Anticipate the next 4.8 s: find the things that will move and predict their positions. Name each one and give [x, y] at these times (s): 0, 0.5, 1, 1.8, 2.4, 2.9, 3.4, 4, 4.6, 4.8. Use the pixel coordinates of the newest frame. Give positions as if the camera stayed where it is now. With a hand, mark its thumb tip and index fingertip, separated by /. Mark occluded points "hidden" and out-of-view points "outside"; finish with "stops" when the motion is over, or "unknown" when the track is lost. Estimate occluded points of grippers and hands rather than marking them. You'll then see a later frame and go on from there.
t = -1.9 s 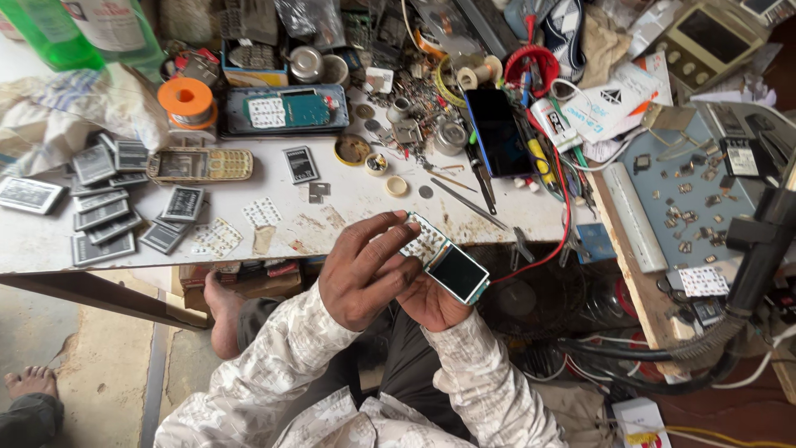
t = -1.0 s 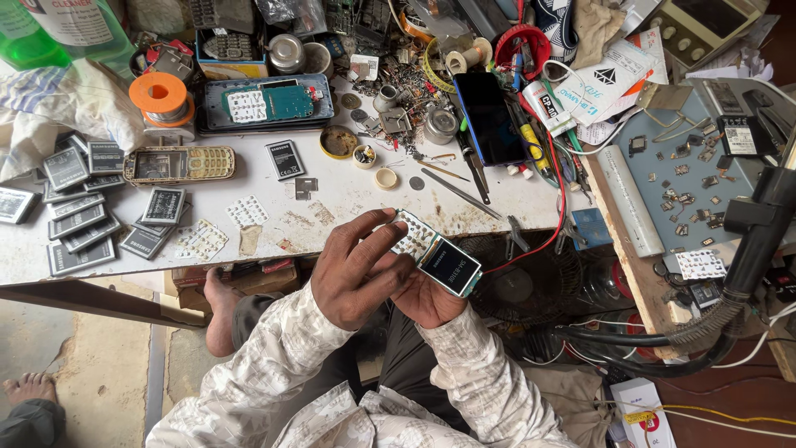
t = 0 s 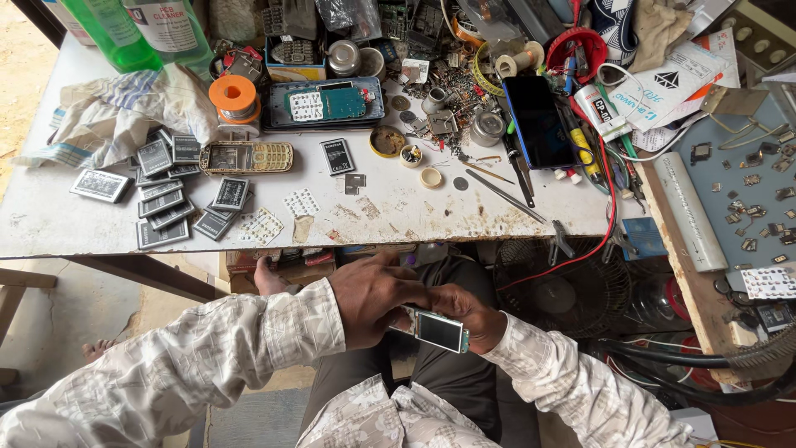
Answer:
bare phone circuit board with screen: [428, 327] [432, 300] [364, 168] [337, 153] stops
small cream cup of tiny parts: [412, 156] [412, 156] [412, 156] [395, 170] [392, 188] [391, 195] [392, 176] [395, 181] [409, 196] [409, 196]
left hand: [401, 335]/[429, 308] [408, 319]/[414, 301] [366, 187]/[357, 183] [340, 167]/[332, 161] stops
right hand: [432, 325]/[396, 303] [449, 288]/[413, 294] [433, 207]/[443, 173] [402, 188]/[396, 157] [393, 209]/[402, 183] [390, 213]/[396, 155] [398, 193]/[394, 131] [403, 195]/[398, 134] [403, 217]/[424, 143] [403, 224]/[424, 147]

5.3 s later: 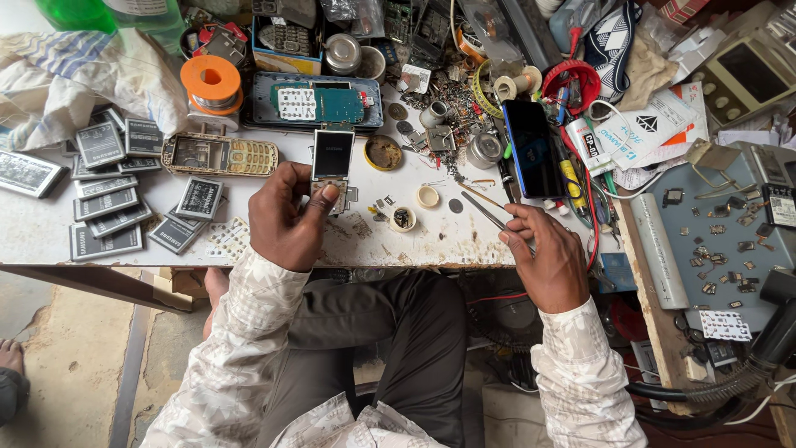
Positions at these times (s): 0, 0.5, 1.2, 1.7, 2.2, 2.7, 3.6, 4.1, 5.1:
metal tweezers: [496, 223] [514, 207] [492, 187] [483, 186] [474, 194] [479, 192] [470, 198] stops
right hand: [503, 235]/[512, 205] [471, 217]/[482, 206] [443, 210]/[449, 201] [438, 210]/[446, 201] [439, 212]/[448, 205] [444, 207]/[454, 199] [438, 218]/[448, 207] [437, 221]/[448, 213] [437, 222]/[444, 214]

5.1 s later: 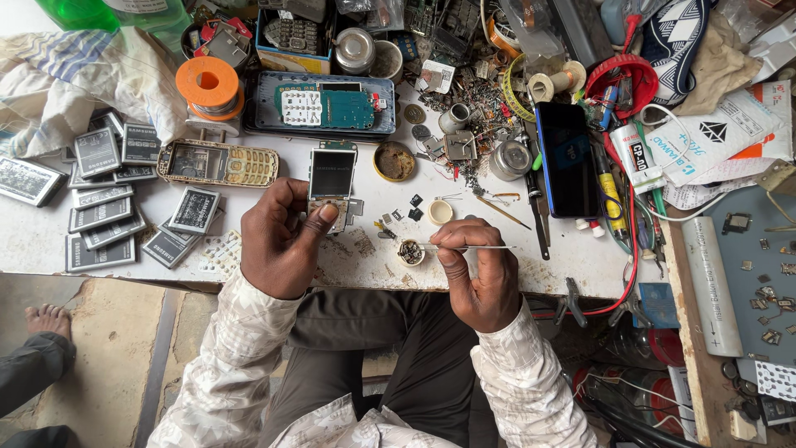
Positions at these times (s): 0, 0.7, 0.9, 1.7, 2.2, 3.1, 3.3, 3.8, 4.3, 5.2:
metal tweezers: [466, 246] [466, 249] [466, 251] [461, 255] [465, 251] [453, 247] [455, 247] [454, 249] stops
right hand: [441, 248]/[449, 240] [443, 247]/[451, 242] [445, 246]/[451, 243] [436, 250]/[442, 249] [442, 251]/[448, 245] [433, 249]/[439, 236] [435, 252]/[440, 234] [431, 252]/[437, 238] [429, 253]/[436, 242] [428, 263]/[438, 247]

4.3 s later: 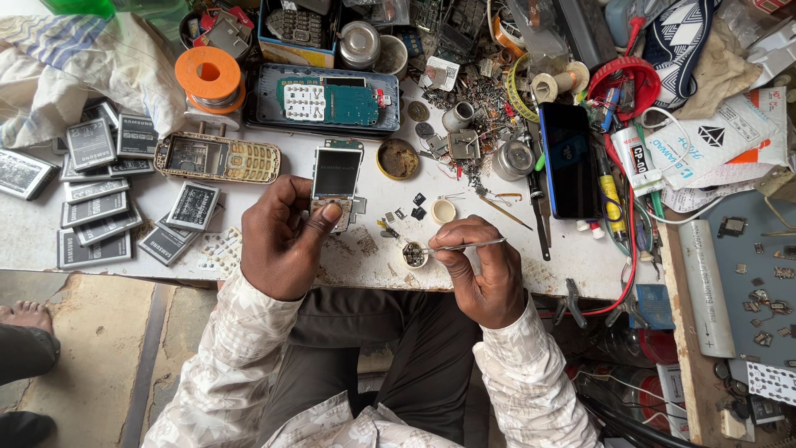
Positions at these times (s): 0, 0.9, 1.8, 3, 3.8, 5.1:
metal tweezers: [463, 246] [464, 251] [466, 252] [474, 251] [478, 262] [490, 245]
right hand: [439, 249]/[446, 238] [438, 260]/[449, 243] [438, 252]/[450, 242] [444, 255]/[455, 243] [450, 265]/[458, 257] [463, 252]/[477, 238]

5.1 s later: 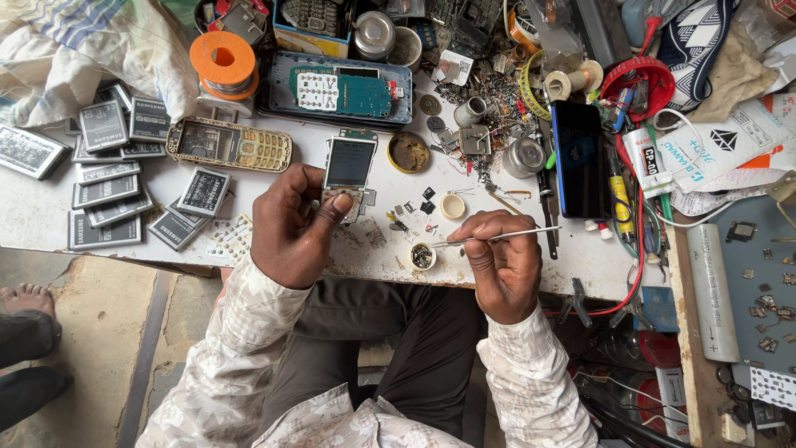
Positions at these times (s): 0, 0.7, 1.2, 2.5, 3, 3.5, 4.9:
metal tweezers: [495, 236] [479, 250] [485, 258] [476, 248] [477, 248] [479, 246] [483, 243]
right hand: [469, 242]/[482, 229] [451, 251]/[463, 244] [454, 264]/[466, 255] [442, 253]/[458, 241] [448, 249]/[460, 242] [447, 246]/[458, 240] [452, 246]/[465, 236]

